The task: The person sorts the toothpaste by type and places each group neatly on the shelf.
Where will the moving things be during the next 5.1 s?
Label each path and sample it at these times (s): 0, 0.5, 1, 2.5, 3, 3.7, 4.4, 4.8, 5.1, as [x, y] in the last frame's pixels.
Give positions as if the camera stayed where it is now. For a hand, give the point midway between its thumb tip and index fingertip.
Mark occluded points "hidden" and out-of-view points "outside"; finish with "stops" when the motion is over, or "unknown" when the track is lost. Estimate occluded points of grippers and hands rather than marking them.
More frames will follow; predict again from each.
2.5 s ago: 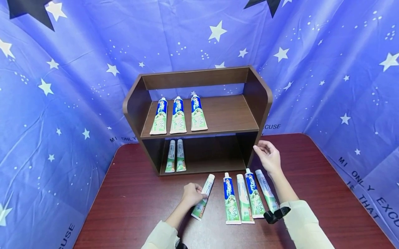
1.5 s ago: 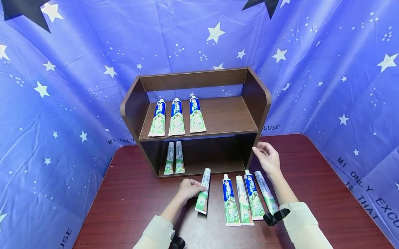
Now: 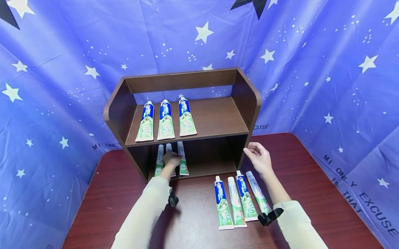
left hand: [184, 157] [182, 159] [179, 162] [181, 179] [176, 183] [169, 183] [150, 179] [143, 176] [138, 172]
right hand: [249, 148] [249, 148] [250, 148] [250, 148] [250, 148] [250, 152] [253, 160] [256, 167] [260, 173]

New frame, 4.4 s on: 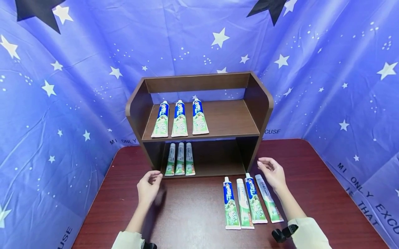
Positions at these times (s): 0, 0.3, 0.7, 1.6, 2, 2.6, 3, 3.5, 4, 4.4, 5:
left hand: [162, 175] [156, 171] [152, 167] [146, 156] [146, 153] stops
right hand: [263, 162] [266, 170] [269, 176] [272, 184] [271, 187] [271, 192] [270, 193] [271, 196] [270, 196] [270, 197] [270, 199]

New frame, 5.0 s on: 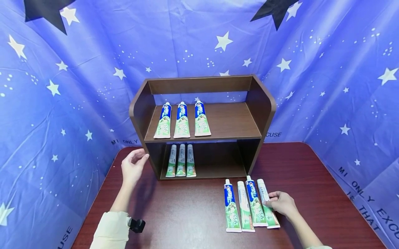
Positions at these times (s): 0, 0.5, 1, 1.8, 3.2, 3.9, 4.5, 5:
slim white and green toothpaste tube: [267, 203] [269, 205] [268, 202] [254, 193] [216, 166] [210, 159] [207, 162] [203, 159]
right hand: [271, 202] [271, 203] [270, 200] [255, 190] [218, 165] [212, 158] [210, 160] [206, 159]

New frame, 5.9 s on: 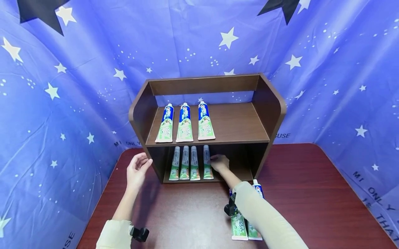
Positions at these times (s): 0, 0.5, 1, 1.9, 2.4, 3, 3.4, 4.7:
blue and green Crest toothpaste tube: [259, 193] [259, 193] [259, 193] [259, 193] [265, 218] [265, 219] [268, 221] [269, 224]
right hand: [212, 161] [219, 170] [231, 181] [265, 195] [266, 203] [266, 203] [267, 205] [259, 199]

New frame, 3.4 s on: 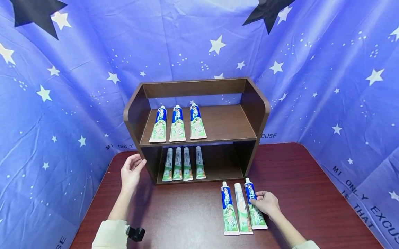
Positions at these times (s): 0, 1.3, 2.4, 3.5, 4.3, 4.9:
blue and green Crest toothpaste tube: [254, 204] [252, 199] [244, 182] [222, 124] [215, 121] [214, 121]
right hand: [257, 200] [249, 194] [241, 172] [225, 118] [218, 115] [217, 117]

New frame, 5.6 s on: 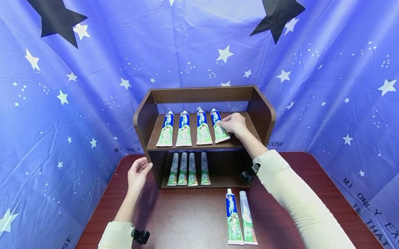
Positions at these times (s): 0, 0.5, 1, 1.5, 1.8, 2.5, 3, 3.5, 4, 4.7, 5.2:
right hand: [223, 124] [225, 125] [233, 125] [243, 146] [250, 166] [254, 202] [252, 209] [250, 212] stops

